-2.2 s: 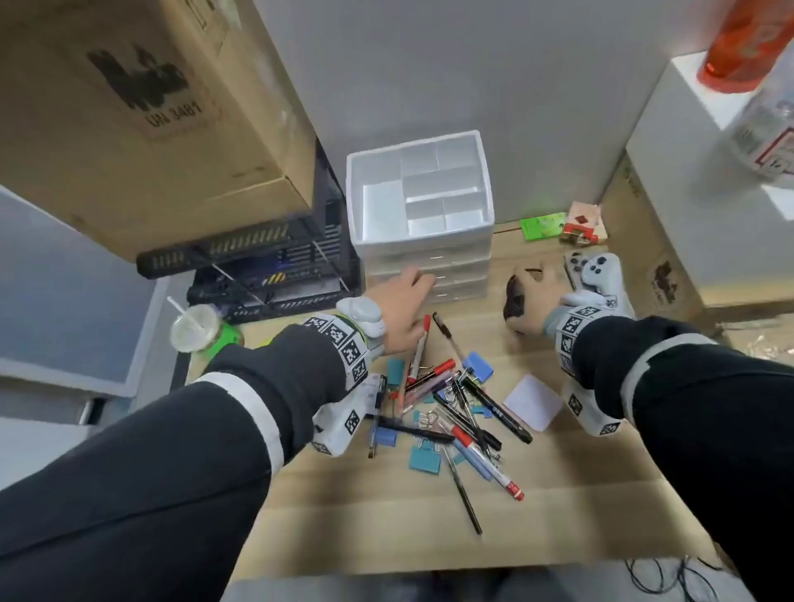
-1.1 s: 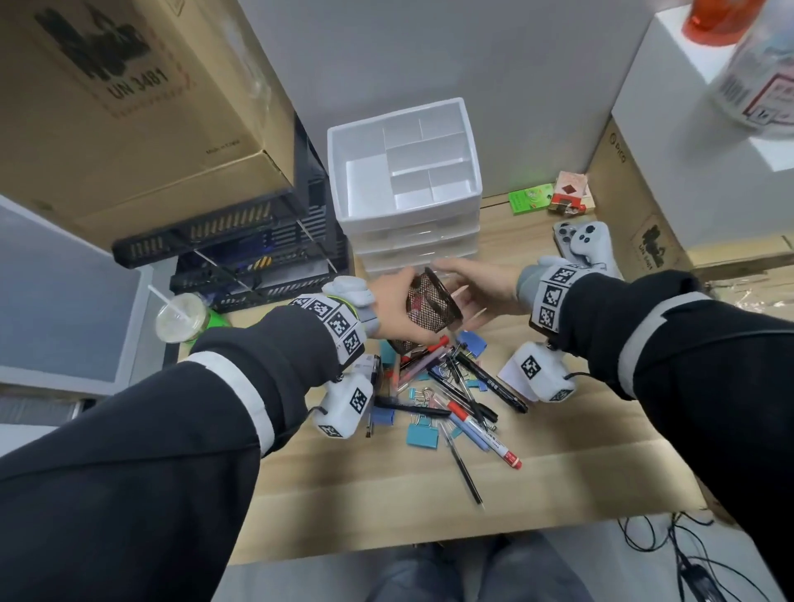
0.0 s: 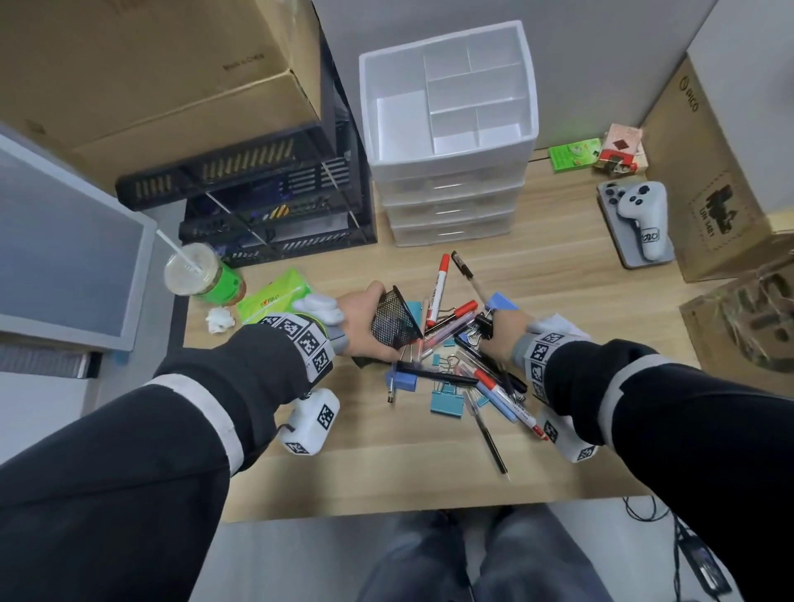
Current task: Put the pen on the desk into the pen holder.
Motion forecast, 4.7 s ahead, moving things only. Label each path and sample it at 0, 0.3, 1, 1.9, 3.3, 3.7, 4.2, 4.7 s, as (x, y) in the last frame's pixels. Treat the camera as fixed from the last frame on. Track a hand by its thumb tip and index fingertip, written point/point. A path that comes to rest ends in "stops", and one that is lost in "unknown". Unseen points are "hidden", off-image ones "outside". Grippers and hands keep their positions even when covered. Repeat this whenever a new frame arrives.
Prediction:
black mesh pen holder: (393, 321) (388, 329) (392, 348) (426, 341) (428, 329) (409, 346) (395, 344) (384, 347)
bunch of black pens: (489, 355) (496, 353) (484, 366) (492, 286) (458, 320) (437, 334) (423, 333) (411, 337)
bunch of red marker, blue and black pens: (509, 402) (509, 402) (509, 402) (509, 402) (509, 402) (491, 385) (495, 369) (473, 406)
left hand: (403, 358)/(382, 304) (397, 363)/(378, 310) (400, 387)/(379, 332) (434, 381)/(421, 322) (434, 371)/(424, 307) (413, 384)/(403, 325) (400, 387)/(390, 317) (389, 388)/(382, 324)
right hand: (482, 344)/(494, 346) (491, 327)/(501, 331) (500, 378)/(502, 377) (491, 266)/(482, 264) (513, 370)/(517, 364) (507, 394)/(507, 383) (497, 377)/(503, 375) (471, 420)/(489, 417)

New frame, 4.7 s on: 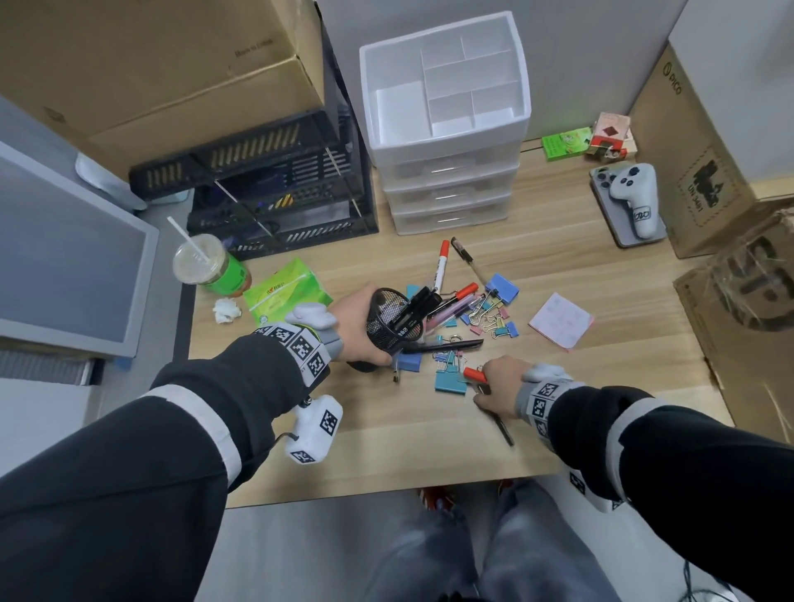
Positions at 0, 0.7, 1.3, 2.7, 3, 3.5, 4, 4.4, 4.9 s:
black mesh pen holder: (390, 323) (376, 321) (372, 312) (396, 313) (388, 308) (359, 318) (364, 315) (374, 302) (369, 310)
bunch of black pens: (416, 310) (404, 307) (398, 297) hidden (405, 281) (376, 294) (383, 291) (392, 277) (389, 286)
bunch of red marker, blue and black pens: (478, 379) (460, 330) (470, 282) (419, 291) (420, 298) (385, 306) (396, 289) (403, 269) (400, 279)
left hand: (395, 361)/(387, 302) (385, 356)/(370, 307) (381, 347)/(366, 292) (412, 345)/(396, 275) (399, 346)/(383, 287) (372, 353)/(357, 296) (378, 348)/(364, 293) (389, 335)/(375, 285) (384, 343)/(369, 294)
right hand: (476, 396)/(494, 392) (472, 346)/(472, 338) (454, 325)/(473, 314) (397, 243)/(400, 250) (432, 224)/(427, 224) (507, 269)/(499, 266) (475, 268)/(473, 263) (467, 284)/(464, 283) (458, 320)/(455, 309)

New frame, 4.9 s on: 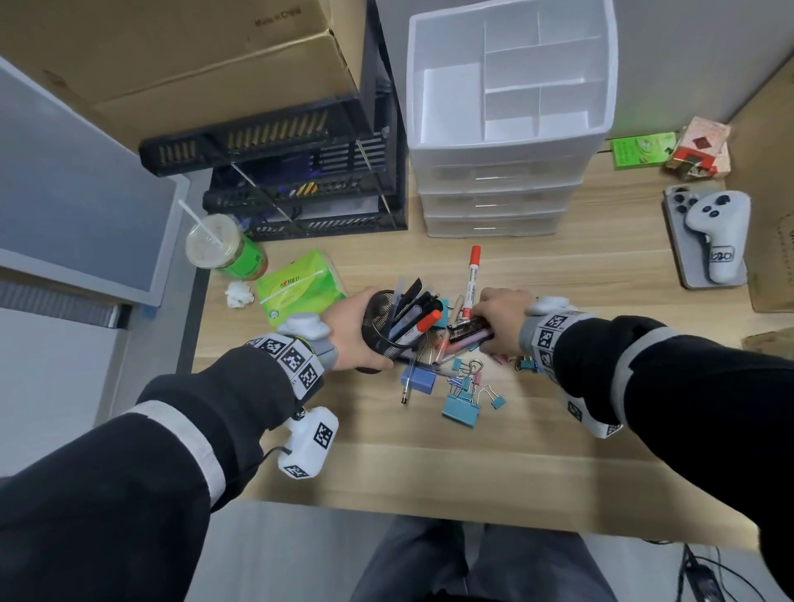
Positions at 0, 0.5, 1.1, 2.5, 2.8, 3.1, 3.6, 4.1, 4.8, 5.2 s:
black mesh pen holder: (385, 326) (383, 330) (382, 334) (385, 330) (377, 336) (369, 333) (372, 328) (341, 337) (330, 345) (333, 354)
bunch of black pens: (409, 302) (408, 303) (405, 307) hidden hidden (385, 307) (388, 296) (356, 308) (343, 316) (348, 325)
bunch of red marker, blue and black pens: (419, 325) (420, 328) (417, 332) hidden (398, 335) (387, 319) (391, 315) (358, 324) (346, 331) (350, 340)
bunch of pink, red and black pens: (465, 336) (466, 346) (460, 345) hidden (398, 333) (403, 328) (406, 326) (373, 333) (359, 339) (362, 350)
red-capped white marker: (471, 281) (471, 281) (471, 281) (471, 281) (471, 281) (471, 281) (471, 281) (486, 281) (393, 355) (410, 353)
slim black pen: (427, 366) (427, 366) (427, 366) (427, 366) (427, 366) (427, 366) (427, 366) (427, 366) (427, 366) (410, 362)
left hand: (395, 366)/(387, 307) (395, 370)/(389, 308) (393, 377)/(384, 316) (389, 360)/(381, 312) (375, 372)/(372, 316) (375, 375)/(366, 314) (383, 372)/(374, 309) (352, 375)/(342, 316) (341, 384)/(330, 325) (344, 393)/(336, 327)
right hand: (481, 344)/(479, 331) (478, 348)/(499, 341) (485, 351)/(480, 332) unknown

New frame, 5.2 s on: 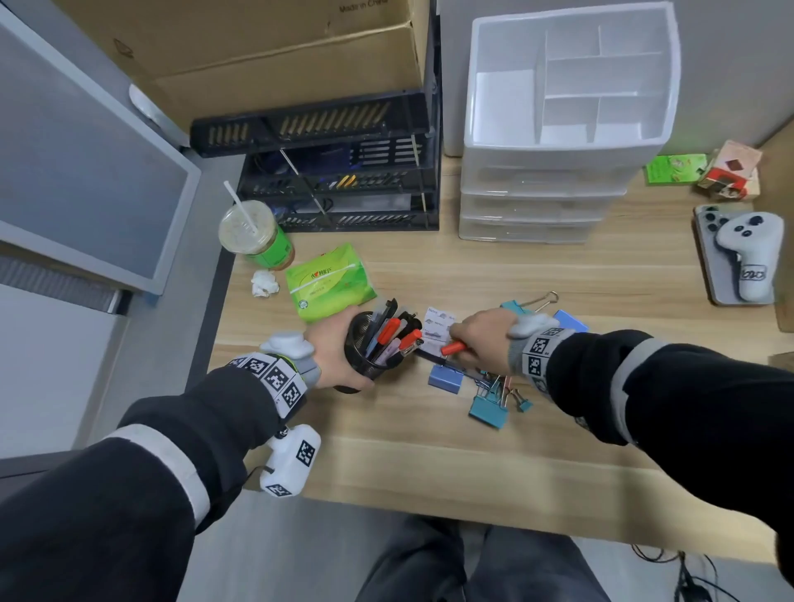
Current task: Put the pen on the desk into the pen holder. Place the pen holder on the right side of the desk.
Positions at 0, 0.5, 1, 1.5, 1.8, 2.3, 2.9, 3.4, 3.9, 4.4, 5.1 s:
black mesh pen holder: (367, 348) (370, 352) (406, 334) (431, 343) (443, 348) (443, 343) (447, 338) (453, 330) (462, 340) (519, 314) (635, 210)
bunch of black pens: (383, 319) (388, 326) (431, 308) (457, 316) hidden hidden hidden (476, 307) (487, 319) (575, 277) (681, 178)
bunch of red marker, blue and black pens: (385, 334) (389, 341) (431, 323) (457, 330) hidden hidden hidden (488, 317) (494, 335) (574, 289) (665, 190)
bunch of pink, red and black pens: (401, 344) (405, 350) (447, 335) (473, 340) hidden hidden hidden (502, 322) (507, 344) (589, 296) hidden
red-capped white marker: (455, 349) (460, 363) (554, 325) (575, 311) (529, 308) (508, 303) (500, 320) (488, 315) (496, 329) (569, 284) (667, 171)
slim black pen: (442, 361) (438, 350) (519, 300) (549, 284) (519, 260) (481, 294) (478, 303) hidden hidden hidden hidden
left hand: (378, 387)/(371, 321) (380, 396)/(374, 327) (417, 381)/(412, 313) (444, 393)/(437, 324) (454, 396)/(445, 331) (465, 388)/(455, 310) (464, 383)/(451, 319) (471, 377)/(459, 309) (475, 387)/(472, 323) (503, 344)/(498, 297) (472, 297)/(463, 282)
right hand: (452, 350)/(464, 345) (462, 372)/(471, 367) (524, 321)/(535, 340) (530, 278)/(535, 277) (496, 238)/(502, 266) (458, 283)/(463, 305) (483, 304)/(476, 280) (542, 268)/(537, 265) (472, 382)/(477, 338) (534, 327)/(541, 296) (627, 216)/(664, 188)

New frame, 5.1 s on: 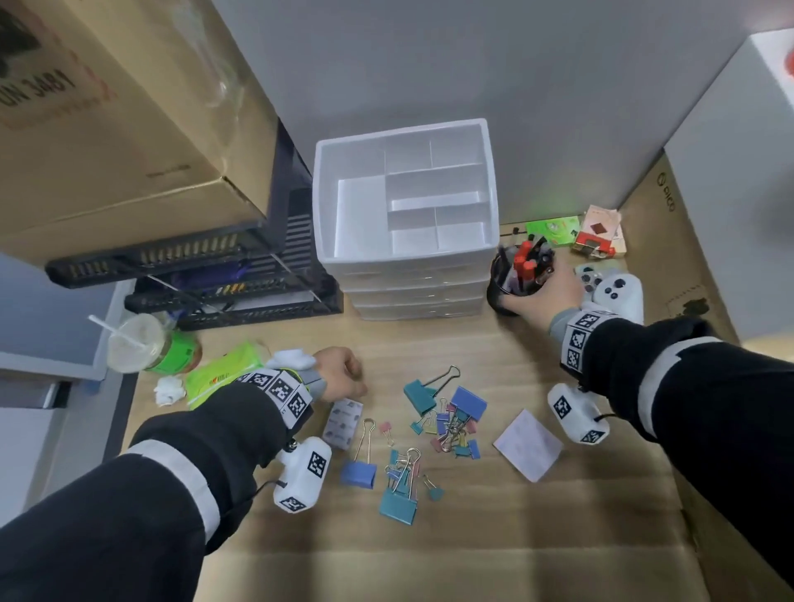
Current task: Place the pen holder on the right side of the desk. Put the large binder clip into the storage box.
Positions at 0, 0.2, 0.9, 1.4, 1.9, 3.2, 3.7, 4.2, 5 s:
bunch of red marker, blue and black pens: (526, 268) (511, 269) stops
large teal binder clip: (419, 397) (419, 397) (419, 397) (419, 397) (419, 397) (419, 397) (420, 397) (422, 401) (461, 429)
large blue binder clip: (359, 474) (359, 474) (359, 474) (359, 474) (361, 475) (345, 488) (335, 462) (361, 467) (352, 455)
large blue binder clip: (468, 403) (468, 403) (468, 403) (462, 413) (474, 427) (483, 407) hidden hidden hidden
left hand: (367, 389)/(357, 375) (366, 387)/(358, 374) (354, 416)/(345, 402) (348, 493)/(332, 473) (378, 489)/(340, 474) (350, 479)/(346, 507) (358, 484)/(344, 486) (377, 504)/(362, 495) (421, 530)/(390, 505)
right hand: (497, 296)/(528, 265) (500, 289)/(528, 258) (491, 385)/(492, 373) (482, 444)/(466, 404) (474, 453)/(478, 419) (493, 416)/(483, 401) (449, 396)/(429, 375) (449, 404)/(445, 391) (481, 452)/(482, 443)

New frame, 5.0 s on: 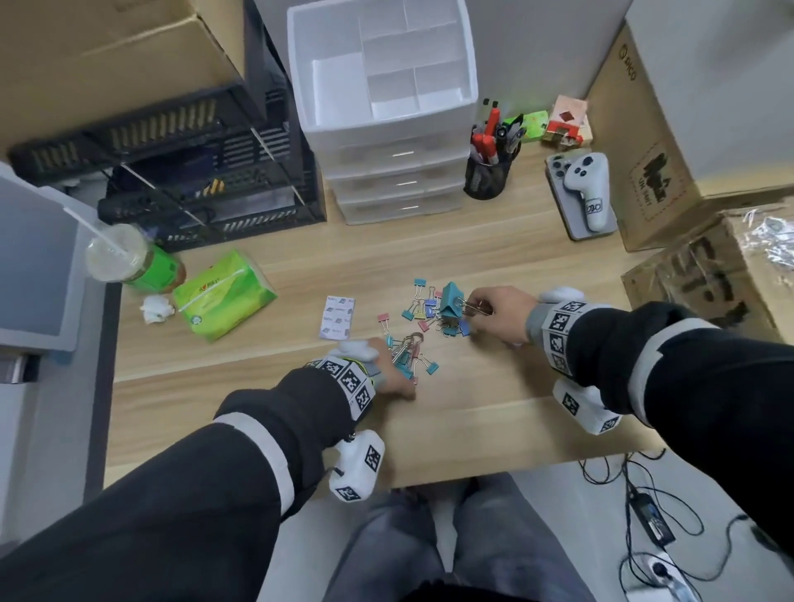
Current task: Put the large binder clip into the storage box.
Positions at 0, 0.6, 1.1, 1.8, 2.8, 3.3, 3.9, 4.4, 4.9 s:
large teal binder clip: (452, 302) (387, 275) (407, 248) (395, 220) (403, 72) (436, 36) (436, 36) hidden hidden
large teal binder clip: (404, 370) (365, 299) (380, 256) (379, 241) (398, 97) (431, 47) (435, 45) hidden hidden
large blue binder clip: (349, 331) (341, 311) (333, 269) (351, 236) (352, 123) (361, 79) (373, 53) (375, 35) outside
large blue binder clip: hidden hidden hidden hidden hidden hidden outside (397, 3) (390, 21)
left hand: (421, 391)/(390, 375) (364, 284)/(376, 314) (372, 204)/(373, 247) (385, 220)/(386, 226) (366, 64)/(378, 102) (356, 61)/(359, 56) (361, 38)/(368, 31) (366, 16)/(389, 18) (396, 4)/outside
right hand: (471, 319)/(471, 314) (411, 280)/(377, 253) (422, 242)/(421, 235) (415, 200)/(395, 182) (406, 22)/(426, 42) (429, 1)/(436, 6) outside outside outside

